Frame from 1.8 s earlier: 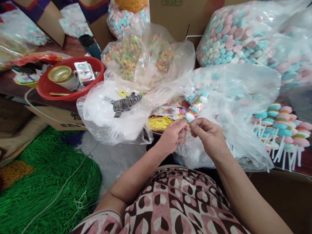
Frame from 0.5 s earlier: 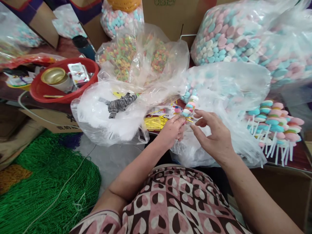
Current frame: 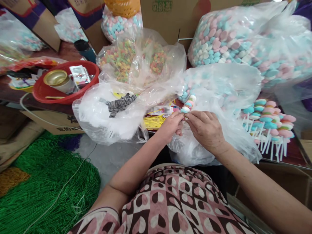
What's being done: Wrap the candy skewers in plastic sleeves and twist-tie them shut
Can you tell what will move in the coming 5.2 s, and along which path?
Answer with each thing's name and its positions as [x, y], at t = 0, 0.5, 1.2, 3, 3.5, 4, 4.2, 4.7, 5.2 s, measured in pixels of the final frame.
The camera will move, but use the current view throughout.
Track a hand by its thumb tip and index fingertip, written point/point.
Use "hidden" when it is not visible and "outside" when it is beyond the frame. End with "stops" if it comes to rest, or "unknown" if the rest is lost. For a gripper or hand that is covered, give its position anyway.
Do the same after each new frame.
wrapped blue and white candy skewer: [188, 105] [187, 105] [179, 132] hidden hidden hidden hidden hidden hidden
printed clear plastic sleeve: hidden hidden hidden hidden hidden [173, 112] [176, 111] [212, 131] [219, 133]
left hand: [186, 114]/[184, 118] [188, 116]/[186, 120] [190, 106]/[192, 100] [188, 114]/[192, 111] [169, 110]/[170, 109] [169, 105]/[168, 108] [176, 105]/[175, 108] [214, 124]/[214, 123] [215, 133]/[214, 127]
right hand: [188, 119]/[185, 115] [189, 115]/[187, 115] [191, 117]/[193, 122] unknown

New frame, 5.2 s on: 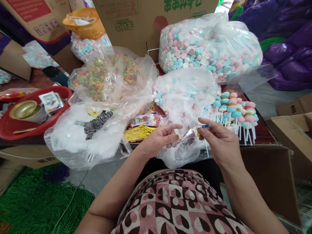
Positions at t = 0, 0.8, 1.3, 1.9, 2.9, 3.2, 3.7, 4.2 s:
printed clear plastic sleeve: [189, 135] [195, 134] [192, 135] [202, 133] [194, 125] [187, 120] [175, 119] [178, 122]
mostly pink candy skewer: hidden hidden hidden hidden hidden [235, 111] [225, 118] [210, 131]
left hand: [182, 137]/[185, 130] [188, 142]/[186, 140] [184, 131]/[178, 141] [192, 128]/[184, 139] [184, 118]/[179, 129] [176, 116]/[179, 125] [165, 114]/[170, 124] [166, 116]/[170, 126]
right hand: [198, 128]/[198, 119] [208, 128]/[210, 120] [205, 132]/[207, 145] [208, 134]/[204, 135] [227, 117]/[229, 113] [230, 118]/[227, 120] [238, 143]/[235, 140] [235, 150]/[229, 149]

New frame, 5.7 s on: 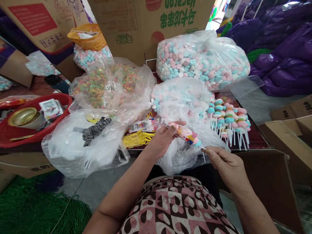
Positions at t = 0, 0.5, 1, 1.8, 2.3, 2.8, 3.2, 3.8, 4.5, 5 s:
printed clear plastic sleeve: [181, 131] [172, 122] [166, 126] [164, 115] [175, 118] [176, 113] [177, 118] [202, 129] [151, 119] [125, 120]
mostly pink candy skewer: [186, 134] [177, 127] [170, 129] [166, 118] [177, 121] [177, 118] [177, 121] [199, 132] [151, 121] [125, 122]
left hand: [176, 125]/[184, 125] [182, 121]/[185, 126] [168, 113]/[171, 114] [180, 131]/[186, 129] [190, 138]/[181, 148] [186, 124]/[185, 126] [187, 131]/[193, 133] [196, 153]/[193, 157] [146, 133]/[147, 138] [126, 129]/[130, 136]
right hand: [207, 152]/[202, 151] [194, 150]/[189, 146] [188, 149]/[181, 147] [186, 145]/[181, 146] [187, 146]/[183, 149] [183, 148]/[179, 152] [180, 150]/[179, 161] [189, 141]/[188, 137] [154, 131]/[154, 133] [150, 134]/[150, 138]

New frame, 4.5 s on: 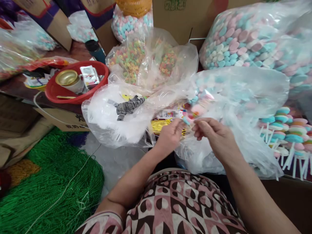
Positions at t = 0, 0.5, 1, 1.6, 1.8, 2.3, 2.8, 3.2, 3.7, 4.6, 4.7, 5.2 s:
printed clear plastic sleeve: [197, 109] [165, 102] [169, 103] [186, 105] [188, 106] [199, 110] [219, 121] [214, 116] [213, 114] [212, 115] [210, 113] [205, 141]
mostly pink candy skewer: [196, 110] [164, 105] [168, 106] [185, 108] [187, 108] [197, 112] [216, 123] [212, 118] [212, 116] [210, 116] [210, 114] [205, 140]
gold twist tie: hidden [175, 125] [185, 115] [184, 124] [185, 124] [189, 127] [201, 138] [199, 133] [203, 130] [204, 126] [203, 125] hidden
left hand: [187, 122]/[186, 128] [164, 112]/[166, 121] [169, 113]/[170, 120] [182, 116]/[177, 126] [182, 116]/[181, 126] [190, 120]/[187, 130] [202, 133]/[197, 144] [197, 130]/[198, 140] [201, 126]/[203, 137] [203, 125]/[204, 132] [204, 123]/[205, 131] [209, 120]/[212, 119]
right hand: [196, 122]/[193, 125] [179, 124]/[178, 128] [187, 116]/[190, 121] [187, 126]/[187, 128] [187, 126]/[189, 128] [190, 128]/[191, 129] [203, 135]/[202, 131] [203, 132]/[204, 130] [205, 130]/[204, 132] [208, 127]/[203, 126] [207, 126]/[204, 127] [210, 125]/[212, 131]

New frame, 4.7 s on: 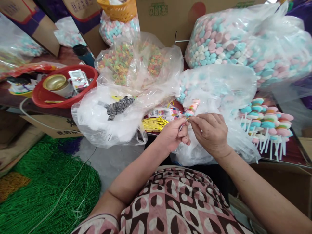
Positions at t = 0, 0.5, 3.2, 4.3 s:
printed clear plastic sleeve: [193, 107] [189, 133] hidden hidden
mostly pink candy skewer: [192, 109] [189, 132] hidden hidden
printed clear plastic sleeve: hidden hidden [177, 114] [205, 134]
left hand: [188, 117]/[189, 124] [191, 113]/[193, 112] [177, 108]/[178, 108] [206, 127]/[197, 134]
right hand: [191, 119]/[189, 121] [192, 118]/[194, 123] [243, 142]/[237, 138] [216, 129]/[212, 135]

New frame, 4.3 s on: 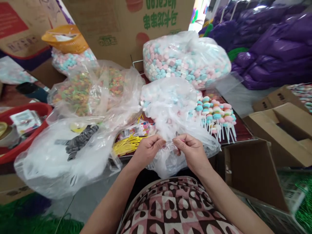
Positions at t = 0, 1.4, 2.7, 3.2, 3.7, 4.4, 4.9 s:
printed clear plastic sleeve: [169, 146] [162, 129] [189, 136] [174, 134] [177, 140] [170, 133] [156, 137]
blue and white candy skewer: hidden [208, 98] [198, 104] [200, 100] [194, 105] [192, 106] [182, 132]
pink marshmallow piece: hidden hidden hidden [176, 128] hidden hidden [165, 128]
left hand: [166, 139]/[163, 148] [152, 129]/[154, 137] [182, 141]/[177, 145] [166, 137]/[171, 138] [173, 130]/[176, 131] [171, 121]/[168, 123] [164, 128]/[166, 128]
right hand: [174, 139]/[176, 143] [208, 110]/[205, 116] [196, 124]/[194, 125] [198, 120]/[196, 121] [194, 124]/[191, 124] [193, 125]/[190, 125] [194, 147]/[191, 145]

